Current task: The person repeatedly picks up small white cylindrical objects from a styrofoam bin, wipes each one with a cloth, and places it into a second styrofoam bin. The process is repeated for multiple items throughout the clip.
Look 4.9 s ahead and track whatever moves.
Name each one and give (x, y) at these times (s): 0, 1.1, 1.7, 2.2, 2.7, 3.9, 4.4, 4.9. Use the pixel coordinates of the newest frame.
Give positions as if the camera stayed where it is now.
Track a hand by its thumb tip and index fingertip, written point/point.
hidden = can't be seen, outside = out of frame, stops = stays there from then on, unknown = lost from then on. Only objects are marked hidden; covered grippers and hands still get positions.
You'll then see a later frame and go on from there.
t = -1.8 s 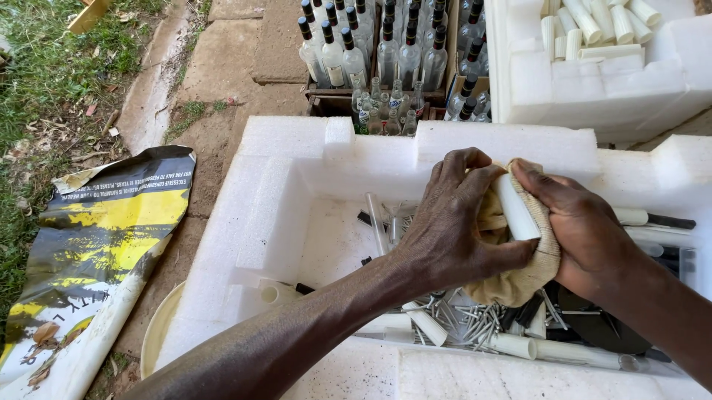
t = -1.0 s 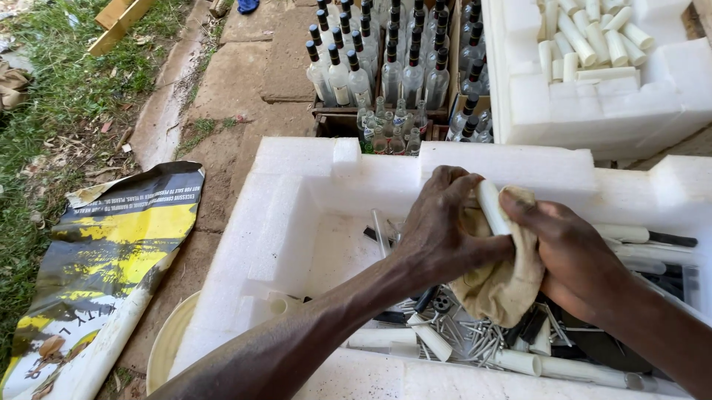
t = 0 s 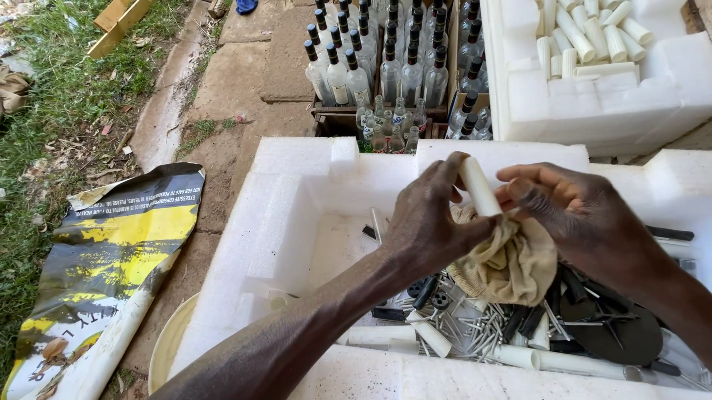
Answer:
beige cloth: (506, 261) (519, 260) (505, 261) (562, 226) (528, 226) (533, 224) (519, 221) (506, 236)
short white plastic tube: (481, 187) (625, 64) (566, 71) stops
short white plastic tube: hidden hidden hidden hidden hidden hidden (479, 249) (484, 232)
left hand: (502, 223)/(471, 157) (480, 282)/(470, 256) (427, 267)/(441, 267) (451, 270)/(463, 278) (470, 327)/(503, 286) (471, 314)/(474, 299) (480, 233)/(486, 219) (514, 273)/(503, 203)
right hand: (510, 195)/(490, 188) (632, 69)/(641, 55) (545, 170)/(522, 162) (578, 187)/(553, 181) (535, 169)/(510, 182) (545, 172)/(522, 187) (525, 177)/(519, 196) (483, 193)/(481, 198)

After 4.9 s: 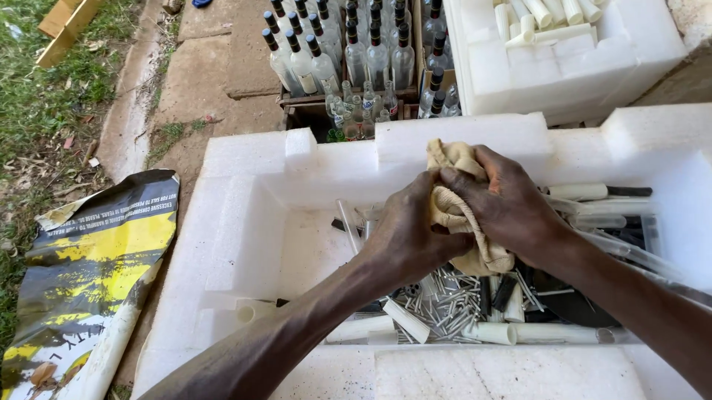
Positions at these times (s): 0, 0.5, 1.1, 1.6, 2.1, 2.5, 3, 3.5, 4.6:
beige cloth: (467, 211) (463, 229) (468, 222) (473, 225) (458, 221) (477, 216) (460, 214) (462, 212) (462, 198)
short white plastic tube: (445, 209) (444, 204) (448, 197) (461, 210) (435, 196) (472, 184) (455, 209) (445, 188) (458, 197)
left hand: (474, 245)/(461, 179) (464, 220)/(438, 183) (468, 220)/(441, 176) (477, 235)/(455, 178) (455, 228)/(433, 185) (485, 227)/(457, 155) (467, 245)/(452, 193) (464, 217)/(440, 168) (474, 227)/(455, 161)
right hand: (441, 171)/(441, 176) (436, 197)/(419, 191) (452, 174)/(433, 180) (461, 163)/(447, 192) (439, 203)/(451, 226) (474, 144)/(439, 156) (441, 192)/(432, 208) (445, 187)/(451, 210) (457, 161)/(428, 172)

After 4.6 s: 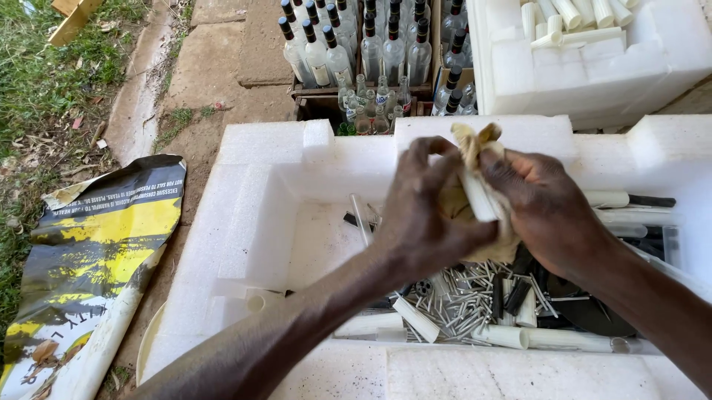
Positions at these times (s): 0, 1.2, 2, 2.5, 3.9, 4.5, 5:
beige cloth: (481, 194) (478, 214) (472, 199) (480, 217) (479, 224) (469, 243) (469, 243)
short white plastic tube: (477, 193) (487, 190) (466, 199) (456, 168) (474, 187) (449, 156) (601, 55)
left hand: (493, 225)/(475, 156) (500, 218)/(477, 159) (471, 221)/(457, 177) (485, 201)/(444, 145) (486, 223)/(470, 160) (471, 185)/(442, 135) (494, 251)/(475, 199)
right hand: (479, 156)/(447, 167) (482, 152)/(455, 160) (452, 198)/(447, 202) (473, 170)/(450, 194) (472, 155)/(462, 174) (485, 190)/(468, 206) (604, 59)/(605, 62)

